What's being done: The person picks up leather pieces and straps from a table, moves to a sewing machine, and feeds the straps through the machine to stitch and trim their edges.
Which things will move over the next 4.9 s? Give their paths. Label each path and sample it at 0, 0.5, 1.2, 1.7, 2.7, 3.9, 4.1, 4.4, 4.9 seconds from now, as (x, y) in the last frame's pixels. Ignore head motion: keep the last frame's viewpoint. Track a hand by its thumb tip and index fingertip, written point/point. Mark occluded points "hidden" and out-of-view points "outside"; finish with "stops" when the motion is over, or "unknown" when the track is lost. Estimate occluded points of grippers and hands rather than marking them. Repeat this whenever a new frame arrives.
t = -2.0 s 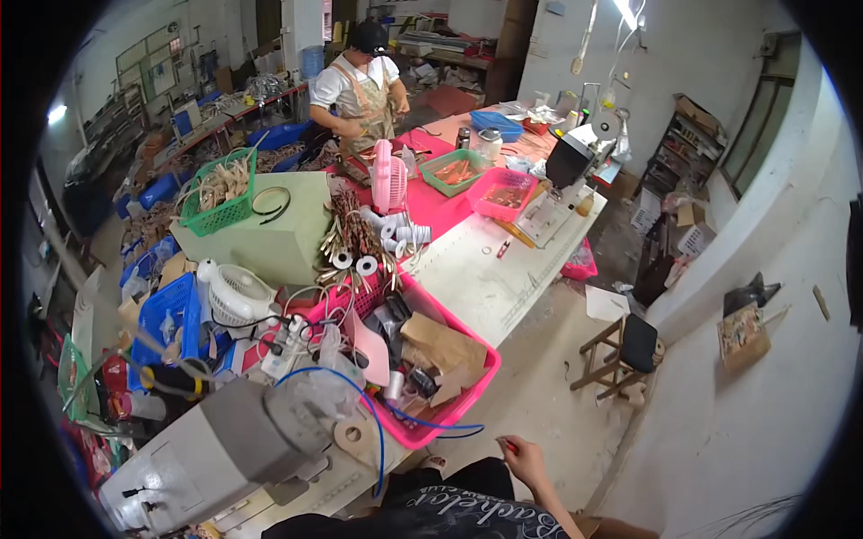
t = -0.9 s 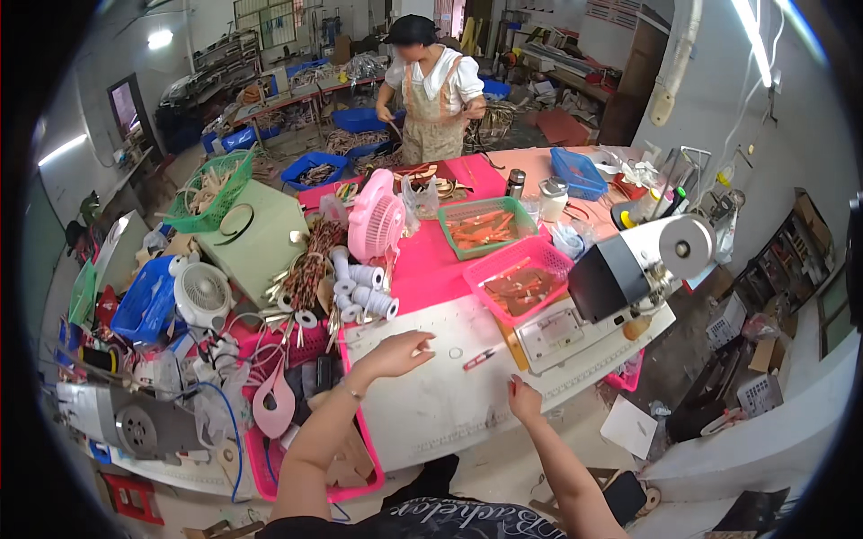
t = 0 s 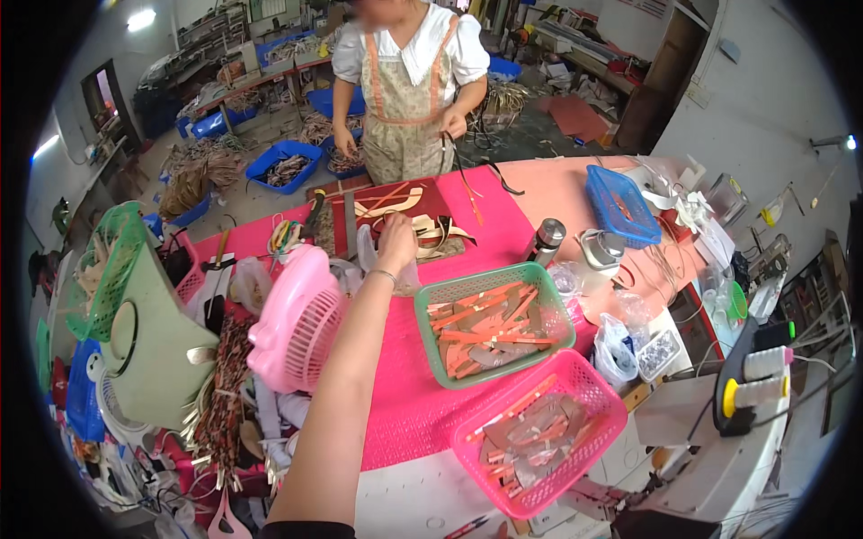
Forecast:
red thread snips: hidden hidden hidden hidden hidden (491, 453) (441, 488) (432, 496) (418, 507)
bundle of tan and black leather pieces: (434, 233) (434, 233) (442, 247) (433, 243) (525, 266) outside outside outside outside
left hand: (412, 233)/(409, 224) (402, 230)/(374, 212) (414, 247)/(411, 239) (408, 239)/(406, 224) (501, 269)/(495, 259) outside outside outside outside
right hand: (495, 527)/(496, 518) (500, 511)/(502, 502) (503, 516)/(505, 507) (500, 522)/(501, 512) outside/(504, 529) (464, 460)/(458, 456) (415, 492)/(408, 489) (400, 366)/(382, 377) (355, 276)/(359, 293)

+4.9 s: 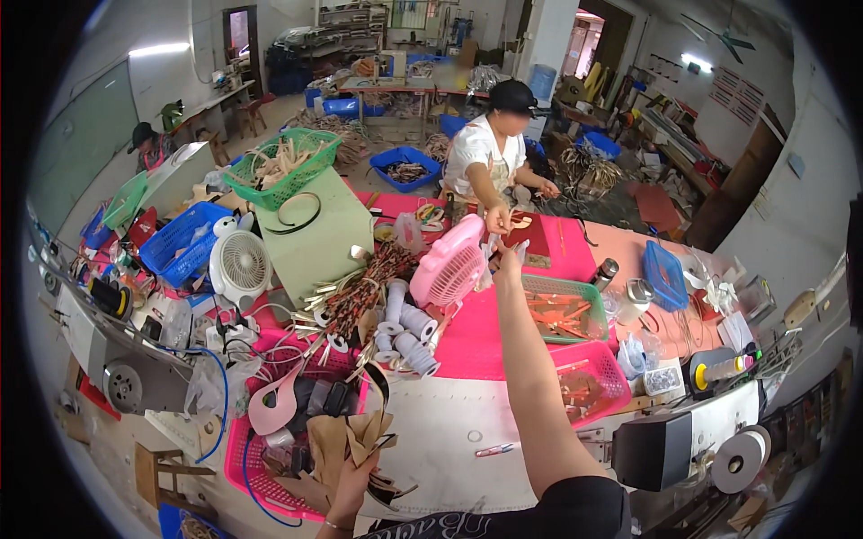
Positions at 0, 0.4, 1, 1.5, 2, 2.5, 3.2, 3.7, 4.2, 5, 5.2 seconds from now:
red thread snips: (499, 374) (488, 381) (458, 471) (573, 313) hidden hidden hidden hidden hidden (540, 339) (536, 355)
bundle of tan and black leather pieces: (364, 438) (399, 426) (391, 451) (330, 488) (338, 482) (362, 469) (369, 456) (384, 452) (370, 443) (409, 406) (401, 433)
thin black strip: (500, 232) (473, 365) (429, 419) (393, 437) (378, 446) (387, 440) (392, 433) (404, 431) (393, 431) hidden hidden
curved black leather strap: (585, 232) (585, 232) (585, 232) (585, 232) (585, 232) (585, 232) hidden hidden (518, 283) (539, 322) (532, 332)
left hand: (377, 454)/(377, 452) (405, 437)/(415, 440) (402, 440)/(413, 444) (365, 463)/(377, 463) (359, 474)/(368, 473) (375, 468)/(383, 464) (381, 460)/(388, 459) (390, 457)/(397, 459) (380, 462)/(388, 459) (414, 422)/(412, 429) (406, 442)/(402, 446)
right hand: (499, 239)/(499, 248) (475, 380)/(470, 382) (446, 467)/(442, 460) (566, 307)/(566, 317) (566, 295)/(566, 305) (568, 288)/(570, 299) (561, 300)/(565, 309) (559, 303)/(559, 313) (524, 275)/(522, 286) (518, 323)/(525, 341) (514, 339)/(523, 356)

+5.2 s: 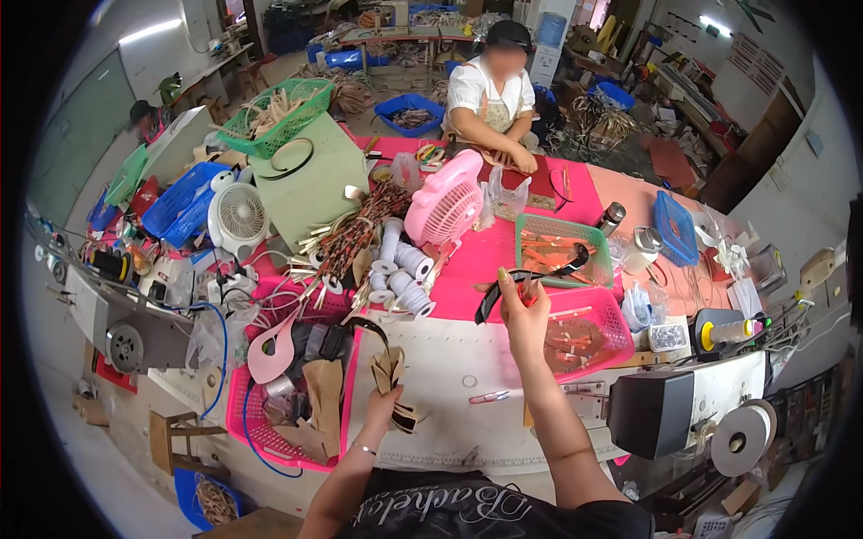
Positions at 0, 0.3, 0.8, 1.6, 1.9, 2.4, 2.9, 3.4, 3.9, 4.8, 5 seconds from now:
red thread snips: (527, 292) (514, 331) (498, 391) (489, 424) (488, 432) (493, 427) (491, 439) (500, 438) (496, 440) (543, 418) (553, 411)
curved black leather strap: (535, 275) (530, 308) (488, 363) (455, 448) (463, 449) (468, 464) (469, 463) (477, 474) (477, 470) (504, 434) (523, 430)
left hand: (401, 386)/(397, 390) (399, 406)/(369, 388) (436, 399)/(437, 382) (416, 441)/(428, 427) (421, 440)/(429, 427) (425, 450)/(433, 439) (429, 446)/(437, 439) (434, 454)/(438, 451) (437, 445)/(441, 446) (477, 417)/(480, 424) (502, 415)/(497, 420)
right hand: (504, 273)/(513, 294) (493, 309)/(495, 319) (471, 388)/(472, 382) (456, 441)/(451, 432) (457, 449)/(453, 434) (458, 445)/(456, 443) (463, 456)/(465, 447) (467, 455)/(467, 448) (467, 455)/(469, 445) (511, 430)/(508, 426) (523, 421)/(517, 416)

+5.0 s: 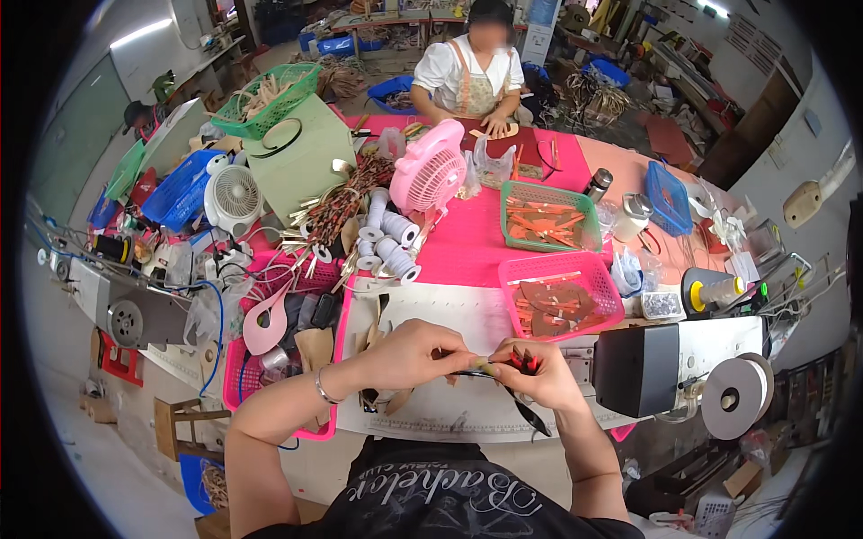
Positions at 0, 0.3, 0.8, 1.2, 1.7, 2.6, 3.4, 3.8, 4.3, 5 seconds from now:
red thread snips: (525, 360) (537, 338) (541, 306) (541, 292) (555, 337) (553, 417) (481, 414) (465, 402) stops
curved black leather strap: (488, 373) (500, 340) (508, 290) (521, 293) (527, 322) (524, 410) (456, 417) (440, 401) stops
curved tan leather piece: hidden hidden hidden (492, 151) (493, 164) (428, 406) (429, 405) (429, 405) (429, 405) (434, 399)
left hand: (470, 361)/(467, 368) (483, 317)/(481, 332) (493, 280)/(496, 297) (496, 225)/(498, 236) (495, 166)/(497, 171) (476, 408)/(477, 410) (425, 427)/(430, 427) (415, 415)/(415, 412) (416, 415)/(410, 414) (422, 425)/(436, 406)
right hand: (493, 370)/(487, 365) (505, 340)/(501, 338) (514, 307)/(509, 288) (524, 288)/(521, 276) (536, 337)/(535, 333) (531, 421)/(527, 421) (469, 417)/(474, 421) (454, 403)/(457, 399) (454, 405)/(457, 401) (454, 403)/(462, 406)

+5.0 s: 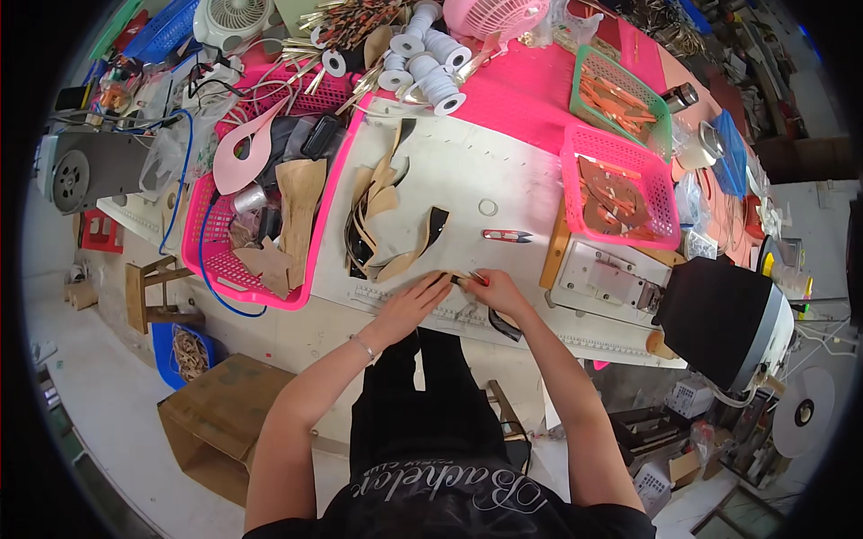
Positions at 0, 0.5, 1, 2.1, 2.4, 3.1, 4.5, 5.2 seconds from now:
red thread snips: (479, 279) (477, 278) (513, 288) (521, 312) (525, 327) (511, 327) hidden (493, 259)
bundle of tan and black leather pieces: (374, 216) (374, 216) (374, 216) (374, 216) (374, 216) (374, 216) (415, 191) (332, 219)
curved black leather strap: (452, 279) (453, 280) (471, 285) (472, 284) (471, 285) (469, 282) (495, 294) (441, 262)
curved tan leather piece: (449, 275) (452, 277) (471, 282) (474, 280) (476, 282) (472, 281) (479, 308) (410, 288)
left hand: (421, 305)/(444, 283) (427, 309)/(448, 286) (430, 310)/(448, 285) (485, 340)/(499, 300) (481, 343)/(496, 301) (482, 341)/(497, 302) (451, 229)/(396, 201) (335, 233)/(334, 230)
right hand: (465, 284)/(473, 288) (467, 285)/(484, 291) (496, 297)/(506, 302) (505, 316)/(506, 324) (506, 329)/(511, 343) (507, 328)/(514, 342) (501, 304)/(517, 294) (461, 270)/(466, 268)

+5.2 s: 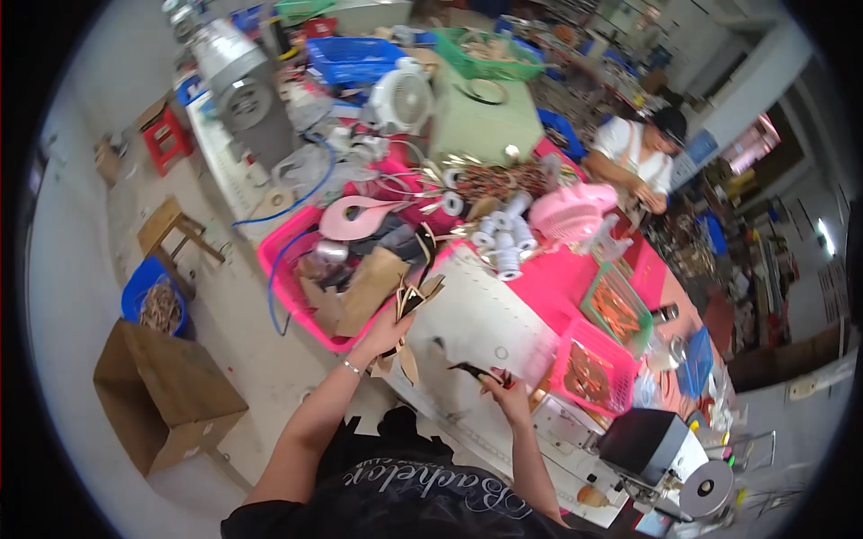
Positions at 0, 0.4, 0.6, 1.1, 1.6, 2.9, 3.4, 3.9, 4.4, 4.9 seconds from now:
red thread snips: (506, 380) (296, 320) (213, 281) (168, 191) (156, 120) (165, 55) (172, 52) (179, 48) (172, 55) (172, 56)
bundle of tan and black leather pieces: (411, 307) (239, 301) (179, 293) (145, 207) (125, 131) (145, 62) (187, 42) (186, 51) (183, 47) (176, 41)
curved black leather strap: (472, 369) (275, 326) (200, 289) (157, 204) (142, 130) (159, 60) (168, 56) (175, 51) (170, 58) (174, 52)
curved tan leather piece: (461, 371) (272, 330) (198, 293) (155, 208) (141, 133) (155, 62) (163, 60) (171, 54) (169, 59) (173, 53)
left hand: (411, 317)/(408, 315) (243, 313)/(247, 306) (185, 306)/(193, 297) (149, 217)/(154, 213) (128, 133)/(131, 133) (149, 59)/(150, 60) (184, 50)/(182, 49) (188, 50)/(191, 51) (186, 44)/(189, 43) (172, 49)/(174, 49)
right hand: (484, 378)/(485, 380) (278, 330)/(284, 326) (200, 294)/(204, 290) (158, 202)/(165, 205) (148, 122)/(149, 127) (161, 58)/(162, 59) (169, 54)/(171, 54) (176, 50)/(177, 51) (170, 57)/(172, 57) (171, 58)/(173, 57)

